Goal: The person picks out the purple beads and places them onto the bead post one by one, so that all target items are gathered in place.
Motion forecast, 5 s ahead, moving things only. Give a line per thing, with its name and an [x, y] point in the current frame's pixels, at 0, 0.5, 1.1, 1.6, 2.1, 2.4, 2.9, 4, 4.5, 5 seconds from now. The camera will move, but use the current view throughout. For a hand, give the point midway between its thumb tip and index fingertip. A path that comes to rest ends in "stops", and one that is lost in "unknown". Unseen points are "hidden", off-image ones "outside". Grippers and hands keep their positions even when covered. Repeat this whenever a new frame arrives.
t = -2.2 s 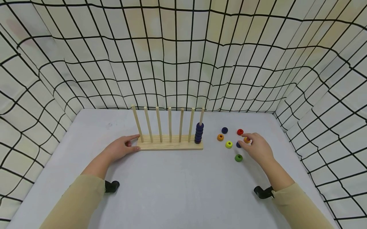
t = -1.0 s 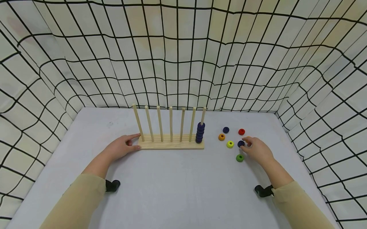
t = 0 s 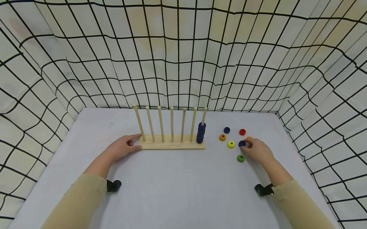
purple wooden bead: [242, 144] [242, 142] [241, 139] [239, 137] [237, 135] [233, 134] [230, 132] [226, 127] [223, 123] [221, 121]
right hand: [235, 145] [235, 143] [234, 140] [233, 140] [230, 137] [227, 135] [222, 133] [218, 128] [216, 125] [214, 121]

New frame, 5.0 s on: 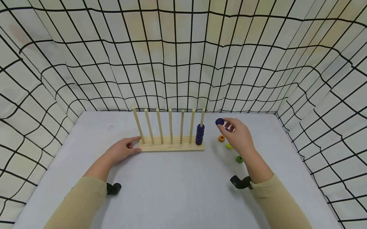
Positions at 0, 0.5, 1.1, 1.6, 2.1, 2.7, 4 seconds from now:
purple wooden bead: [220, 122] [217, 119] [215, 115] [214, 112] [209, 109] [206, 109] [203, 111]
right hand: [213, 123] [210, 120] [208, 116] [206, 112] [201, 110] [199, 110] [197, 112]

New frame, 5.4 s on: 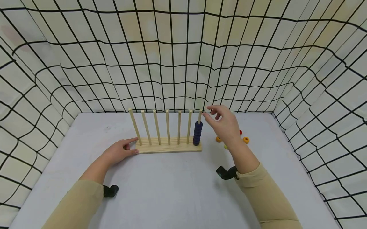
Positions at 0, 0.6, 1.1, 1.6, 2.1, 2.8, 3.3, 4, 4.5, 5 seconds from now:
right hand: [198, 111] [203, 113] [209, 117] [214, 121] [216, 128] stops

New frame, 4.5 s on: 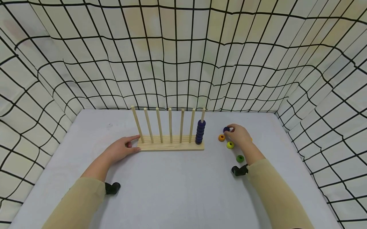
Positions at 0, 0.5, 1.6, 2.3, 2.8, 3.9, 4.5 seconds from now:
purple wooden bead: [227, 130] [228, 129] [228, 127] [225, 124] [221, 120] [212, 109] [207, 108]
right hand: [220, 130] [220, 129] [220, 128] [217, 124] [213, 120] [204, 110] [199, 108]

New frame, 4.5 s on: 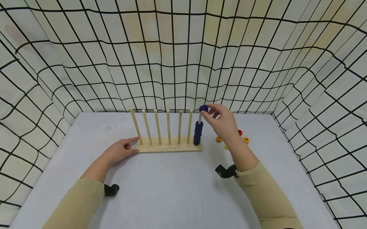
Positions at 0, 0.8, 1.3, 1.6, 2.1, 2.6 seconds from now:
purple wooden bead: [204, 109] [202, 110] [202, 111] [199, 115] [200, 120] [200, 120]

